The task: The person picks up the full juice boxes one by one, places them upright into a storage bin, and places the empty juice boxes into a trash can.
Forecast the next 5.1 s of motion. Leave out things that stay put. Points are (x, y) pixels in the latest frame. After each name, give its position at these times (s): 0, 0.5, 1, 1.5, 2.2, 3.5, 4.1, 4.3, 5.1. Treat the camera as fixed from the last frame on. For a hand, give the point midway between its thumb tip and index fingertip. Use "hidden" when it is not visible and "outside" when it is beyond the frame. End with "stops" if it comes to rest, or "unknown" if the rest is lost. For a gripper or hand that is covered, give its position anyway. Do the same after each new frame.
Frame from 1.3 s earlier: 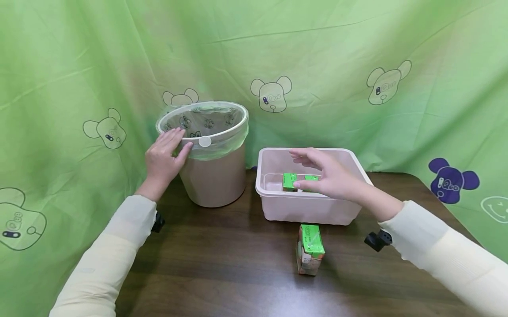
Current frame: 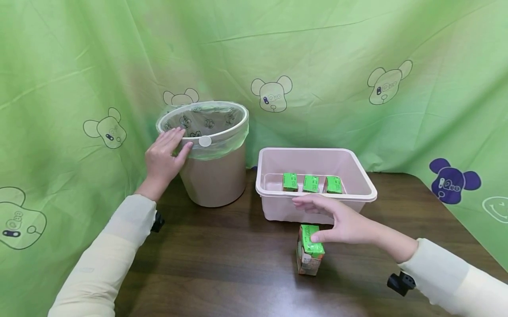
juice box with green top: (310, 250) (310, 250) (310, 250) (310, 251) (309, 250) (304, 241) (293, 214) (289, 204) (266, 153)
right hand: (316, 218) (318, 231) (319, 237) (319, 242) (317, 242) (311, 232) (303, 207) (299, 196) (279, 145)

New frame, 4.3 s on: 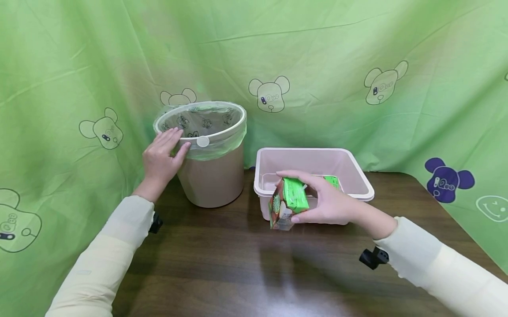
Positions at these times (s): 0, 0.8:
juice box with green top: (287, 203) (264, 153)
right hand: (298, 196) (277, 145)

